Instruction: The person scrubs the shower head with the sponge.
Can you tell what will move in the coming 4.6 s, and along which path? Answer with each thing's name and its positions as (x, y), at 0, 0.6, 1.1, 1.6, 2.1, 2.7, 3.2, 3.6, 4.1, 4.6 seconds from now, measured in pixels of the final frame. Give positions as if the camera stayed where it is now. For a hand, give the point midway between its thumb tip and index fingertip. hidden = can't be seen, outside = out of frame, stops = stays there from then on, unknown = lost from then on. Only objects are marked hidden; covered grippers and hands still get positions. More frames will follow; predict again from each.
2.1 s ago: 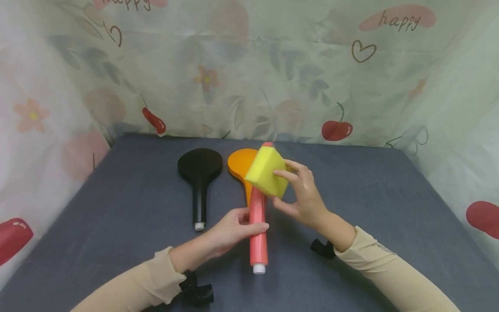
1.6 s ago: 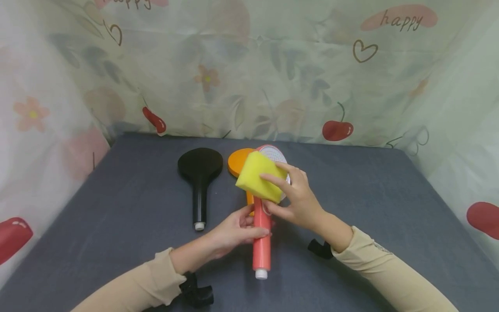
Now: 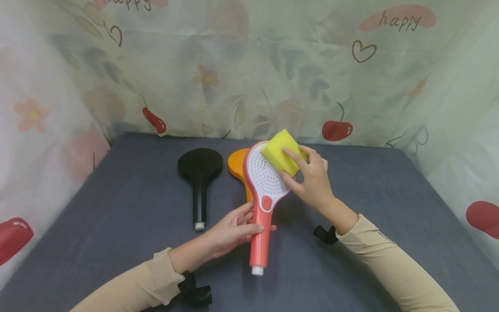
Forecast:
pink shower head: (265, 197) (264, 196) (261, 191) (260, 189) (258, 187) (254, 180) stops
yellow sponge: (283, 153) (273, 166) (280, 168) (292, 159) (280, 172) (272, 193) (270, 197) (272, 193) (268, 191) (261, 204)
left hand: (266, 209) (266, 208) (263, 203) (260, 203) (258, 198) (258, 194) (244, 173) (244, 175) (241, 173) (238, 169)
right hand: (281, 163) (275, 177) (279, 176) (289, 170) (281, 182) (272, 203) (272, 207) (273, 203) (269, 201) (262, 215)

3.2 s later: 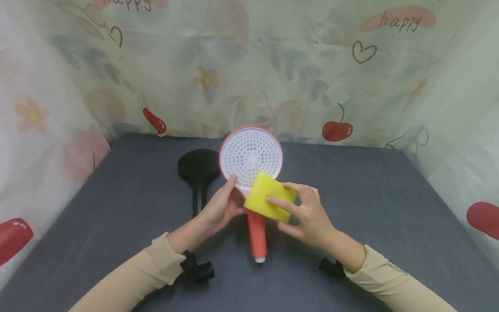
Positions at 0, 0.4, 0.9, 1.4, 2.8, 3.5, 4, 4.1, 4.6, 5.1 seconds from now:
yellow sponge: (270, 198) (272, 194) (268, 192) (261, 204) (262, 206) (260, 211) (263, 224) (264, 230) (266, 203) (266, 237)
left hand: (244, 174) (243, 176) (241, 174) (238, 170) (235, 168) (231, 168) (229, 168) (228, 167) (230, 168) (226, 166)
right hand: (272, 207) (273, 204) (269, 202) (262, 216) (264, 219) (264, 221) (267, 233) (269, 239) (270, 215) (271, 245)

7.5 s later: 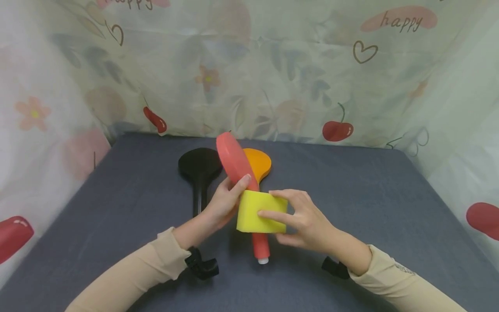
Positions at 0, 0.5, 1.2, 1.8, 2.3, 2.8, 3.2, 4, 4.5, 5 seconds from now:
pink shower head: (250, 185) (250, 186) (249, 176) (248, 182) (248, 176) (246, 180) (248, 178) (246, 173) stops
yellow sponge: (262, 212) (260, 217) (266, 199) (256, 237) (262, 202) (257, 238) (268, 194) (263, 196) (259, 222) (264, 196)
left hand: (251, 174) (248, 172) (245, 170) (237, 169) (238, 170) (233, 166) (237, 168) (234, 167) (228, 164) (228, 163)
right hand: (267, 220) (265, 226) (269, 212) (261, 243) (266, 215) (263, 244) (269, 207) (265, 207) (263, 228) (268, 204)

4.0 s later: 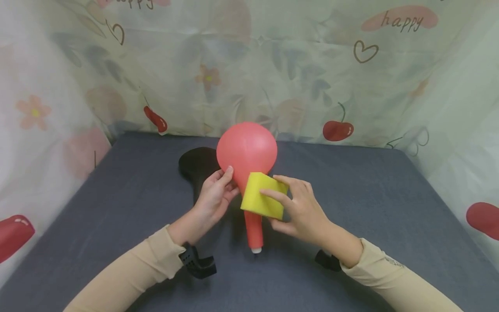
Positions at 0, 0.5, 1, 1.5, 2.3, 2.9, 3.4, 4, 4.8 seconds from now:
pink shower head: (246, 172) (245, 172) (245, 172) (245, 169) (245, 167) (242, 160) (238, 152) (235, 150) (229, 154)
yellow sponge: (264, 196) (260, 221) (264, 196) (266, 197) (270, 198) (271, 211) (272, 213) (267, 219) (266, 214)
left hand: (234, 167) (228, 163) (228, 162) (227, 159) (228, 158) (224, 151) (219, 146) (215, 145) (208, 144)
right hand: (265, 206) (263, 227) (268, 204) (268, 199) (268, 189) (267, 201) (271, 200) (269, 203) (265, 222)

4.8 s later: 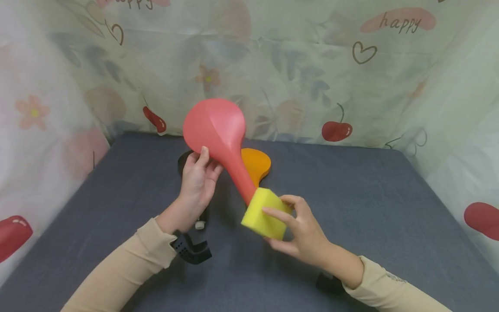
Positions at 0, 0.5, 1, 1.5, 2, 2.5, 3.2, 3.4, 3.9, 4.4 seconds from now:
pink shower head: (228, 154) (228, 154) (223, 152) (223, 149) (241, 166) (273, 184) (296, 180) (299, 181) stops
yellow sponge: (266, 214) (258, 228) (275, 206) (272, 207) (300, 183) (332, 168) (347, 171) (346, 172) stops
left hand: (208, 144) (207, 144) (202, 141) (200, 144) (224, 156) (260, 167) (281, 163) (283, 164) stops
right hand: (265, 222) (256, 234) (274, 206) (277, 198) (302, 176) (334, 163) (347, 166) (346, 168) stops

